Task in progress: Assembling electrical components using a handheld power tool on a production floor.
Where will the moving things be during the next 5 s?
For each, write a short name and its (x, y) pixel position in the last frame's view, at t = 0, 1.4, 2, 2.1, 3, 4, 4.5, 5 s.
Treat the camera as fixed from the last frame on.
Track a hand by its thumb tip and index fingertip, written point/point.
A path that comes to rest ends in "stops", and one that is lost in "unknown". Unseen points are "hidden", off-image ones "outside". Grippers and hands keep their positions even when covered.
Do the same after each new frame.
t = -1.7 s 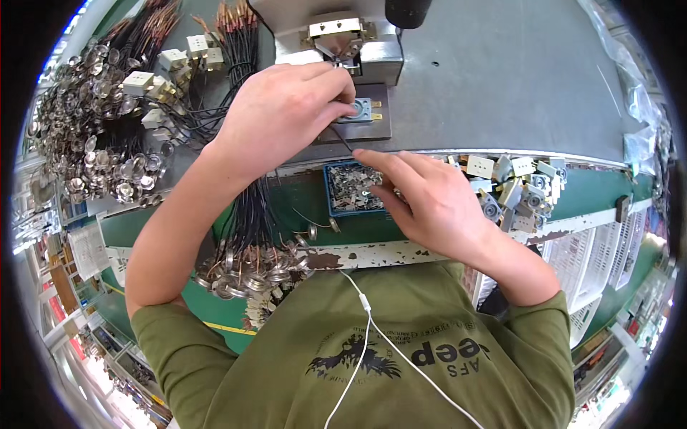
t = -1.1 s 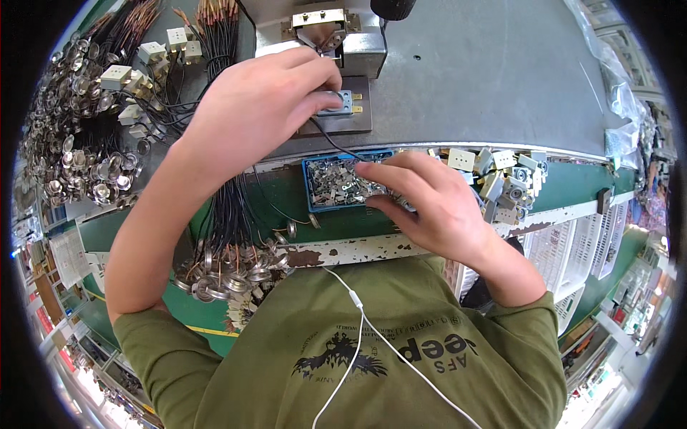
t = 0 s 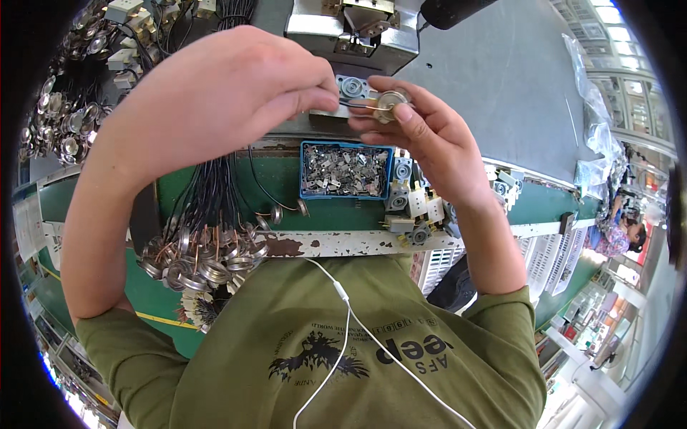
black electric screwdriver: (456, 11) (456, 11) (456, 11) (456, 11) outside outside (516, 15) (488, 22)
metal disc sensor with black capillary wire: (389, 105) (352, 135) (374, 81) (349, 85) (352, 90) (356, 92) (352, 88) (353, 84)
left hand: (311, 101)/(312, 88) (319, 146)/(298, 122) (341, 95)/(378, 64) (332, 99)/(342, 74) (337, 105)/(346, 79) (337, 113)/(353, 85) (338, 103)/(349, 75) (341, 97)/(351, 72)
right hand: (393, 108)/(361, 86) (356, 151)/(334, 115) (409, 106)/(424, 46) (509, 75)/(545, 19) unknown

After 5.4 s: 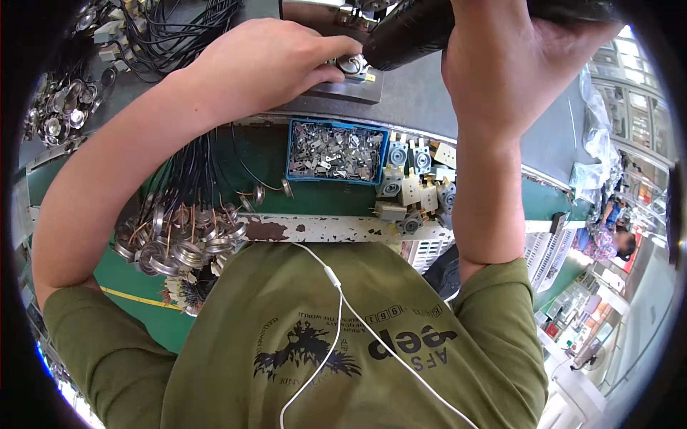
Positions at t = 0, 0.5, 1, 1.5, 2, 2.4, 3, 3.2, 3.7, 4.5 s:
black electric screwdriver: (478, 13) (521, 34) outside hidden outside outside outside outside (528, 5) (343, 0)
left hand: (333, 76)/(347, 51) (317, 157)/(312, 157) (321, 164)/(331, 156) (324, 160)/(332, 155) (330, 157)/(329, 145) (330, 161)/(327, 144) (323, 147)/(320, 131) (321, 144)/(319, 128) (325, 81)/(319, 68) (308, 78)/(309, 65)

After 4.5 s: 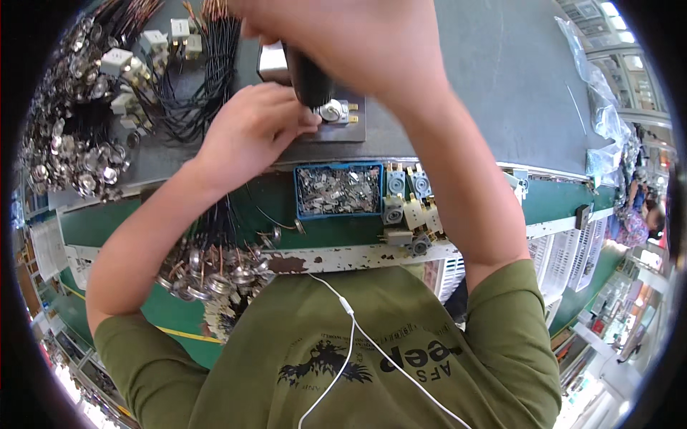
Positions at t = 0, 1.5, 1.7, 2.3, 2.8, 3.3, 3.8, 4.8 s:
black electric screwdriver: (309, 62) outside (413, 12) stops
grey and white thermostat switch body: (336, 112) (330, 105) (140, 21) hidden hidden hidden hidden hidden
grey and white thermostat switch body: hidden hidden hidden hidden (509, 180) (486, 135) (388, 136) (326, 117)
left hand: (303, 130)/(302, 119) (296, 129)/(324, 102) (154, 14)/outside (220, 70)/(222, 56) (221, 83)/(227, 68) (229, 101)/(240, 87) (190, 86)/(205, 59) (230, 83)/(246, 70)

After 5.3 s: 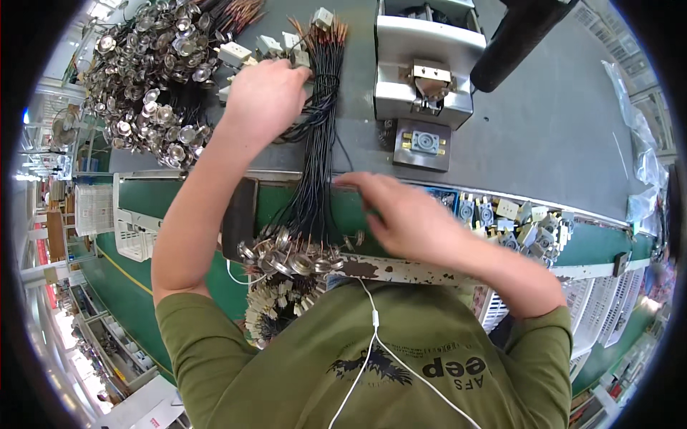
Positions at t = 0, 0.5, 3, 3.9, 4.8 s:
metal disc sensor with black capillary wire: hidden (441, 226) hidden (466, 162) (445, 150)
left hand: (295, 87)/(293, 82) (332, 98)/(329, 81) (120, 238)/(128, 186) (387, 167)/(407, 158) (387, 163)/(394, 154)
right hand: (375, 219)/(345, 181) (418, 226)/(407, 205) (475, 220)/(481, 207) (460, 172)/(452, 142) (459, 141)/(439, 129)

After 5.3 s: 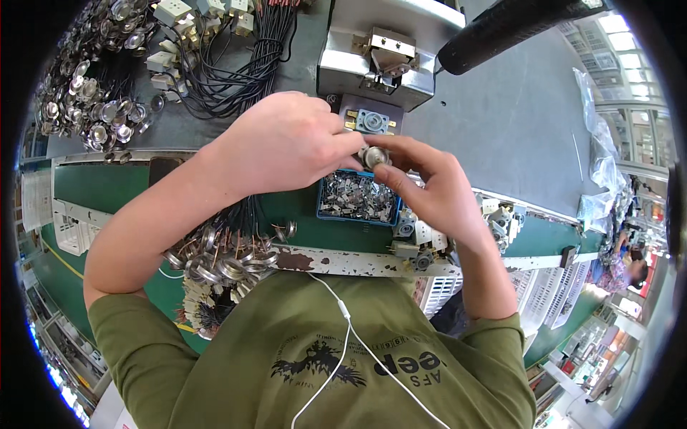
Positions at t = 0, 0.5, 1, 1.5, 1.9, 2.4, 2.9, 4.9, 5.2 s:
black electric screwdriver: (513, 26) (513, 26) (513, 26) (551, 71) (543, 30) (534, 25) (520, 17) (545, 108) (559, 78)
metal disc sensor with black capillary wire: (375, 158) (357, 183) (375, 122) stops
left hand: (350, 164)/(332, 146) (332, 189)/(360, 169) (354, 132)/(365, 112) (355, 133)/(366, 112) (355, 135)/(370, 113) (355, 139)/(368, 115) (353, 134)/(363, 116) (349, 195)/(340, 193) (364, 205)/(361, 197)
right hand: (380, 174)/(374, 138) (390, 155)/(399, 103) (589, 63)/(625, 52) unknown

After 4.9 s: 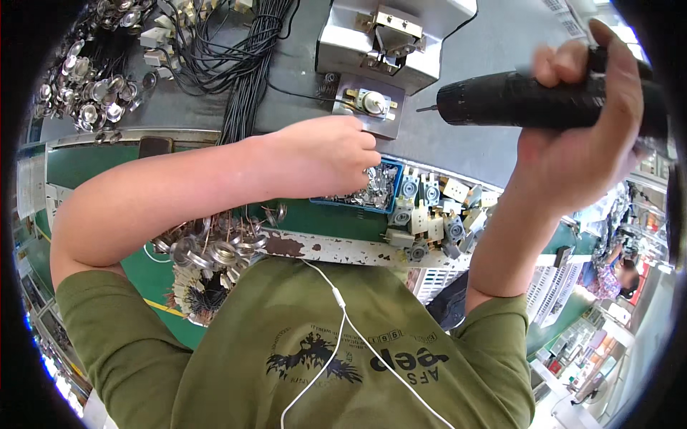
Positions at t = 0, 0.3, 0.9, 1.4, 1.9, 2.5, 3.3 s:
black electric screwdriver: (553, 102) (575, 70) (541, 18) outside (554, 74) (394, 38) (471, 13)
left hand: (343, 180)/(333, 178) (358, 191)/(355, 182) (343, 174)/(356, 172) (348, 151)/(361, 149) (351, 115)/(351, 106) (341, 115)/(342, 102) (349, 118)/(352, 95)

